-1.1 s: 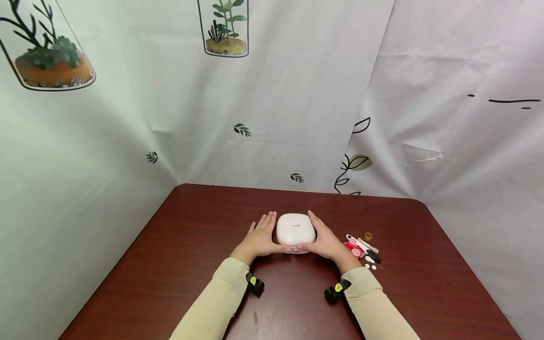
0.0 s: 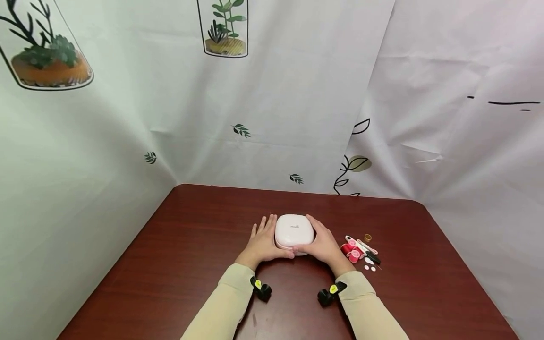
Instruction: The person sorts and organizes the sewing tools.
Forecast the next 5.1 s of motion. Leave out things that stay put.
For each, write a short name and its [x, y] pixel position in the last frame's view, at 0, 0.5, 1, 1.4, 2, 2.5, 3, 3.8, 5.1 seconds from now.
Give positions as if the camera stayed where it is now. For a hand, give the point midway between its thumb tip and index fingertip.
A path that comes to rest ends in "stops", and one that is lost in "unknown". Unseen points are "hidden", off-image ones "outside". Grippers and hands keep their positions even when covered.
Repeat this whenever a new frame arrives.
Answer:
right hand: [297, 233] [297, 232] [297, 228] [295, 225] [296, 210] [297, 198] [300, 187] [300, 177] [314, 185]

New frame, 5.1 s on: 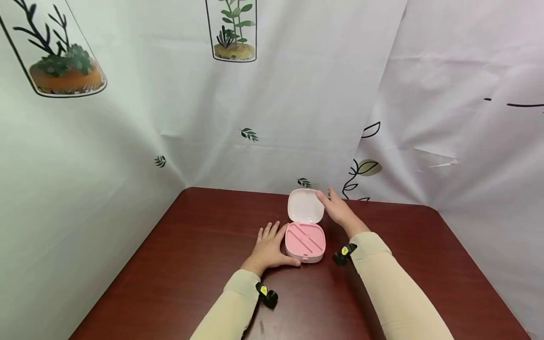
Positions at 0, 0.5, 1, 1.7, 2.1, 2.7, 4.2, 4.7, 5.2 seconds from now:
pink insert tray: [305, 240] [305, 240] [305, 240] [305, 240] [310, 242] [314, 242] [275, 223] [270, 225] [269, 229]
right hand: [322, 190] [319, 219] [312, 243] stops

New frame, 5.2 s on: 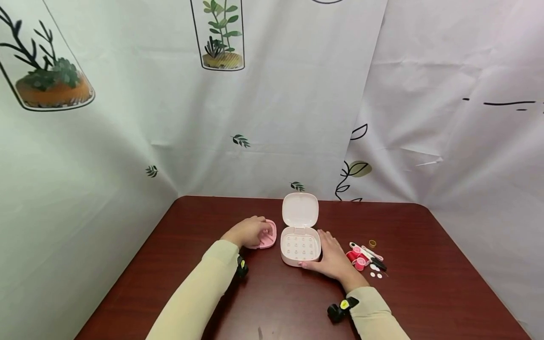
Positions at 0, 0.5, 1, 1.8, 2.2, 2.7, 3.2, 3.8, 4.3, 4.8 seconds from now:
pink insert tray: [264, 234] [263, 230] [261, 226] [260, 225] stops
left hand: [258, 242] [259, 237] [257, 232] [255, 231] [263, 220] [283, 237] [290, 244] [291, 248] [292, 251] unknown

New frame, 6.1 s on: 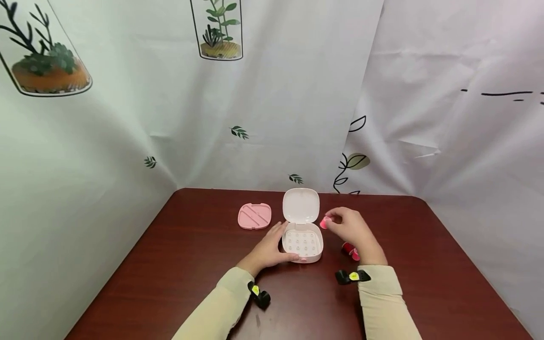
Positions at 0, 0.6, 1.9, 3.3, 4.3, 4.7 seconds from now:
pink thread spool: [326, 223] [302, 236] [297, 239] stops
dark red thread spool: [348, 248] [348, 248] [348, 248] [346, 247] [343, 244] [340, 240]
right hand: [324, 222] [298, 235] [294, 240] [340, 243] [337, 241] [335, 235]

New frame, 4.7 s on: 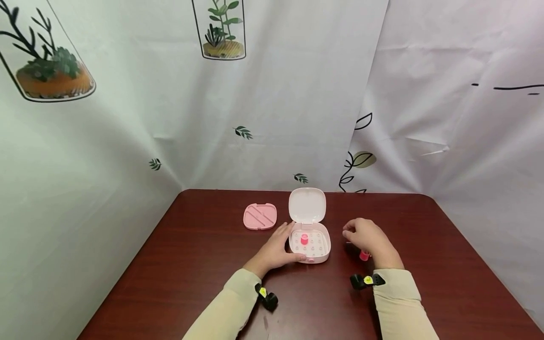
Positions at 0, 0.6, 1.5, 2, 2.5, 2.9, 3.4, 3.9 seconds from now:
dark red thread spool: [348, 240] [334, 232] [314, 240] stops
right hand: [342, 235] [330, 229] [311, 241] [309, 243] [308, 242] [307, 242] [321, 229] [361, 236]

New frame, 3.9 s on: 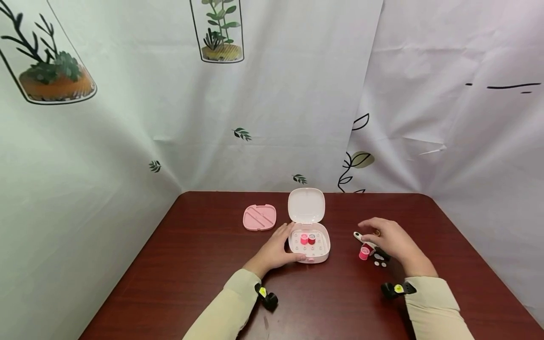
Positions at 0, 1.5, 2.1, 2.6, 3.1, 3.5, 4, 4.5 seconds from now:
red thread spool: [371, 249] [364, 236] [334, 231] [315, 236] [305, 244] stops
right hand: [360, 235] [362, 240] [330, 235] [314, 238] [304, 249] stops

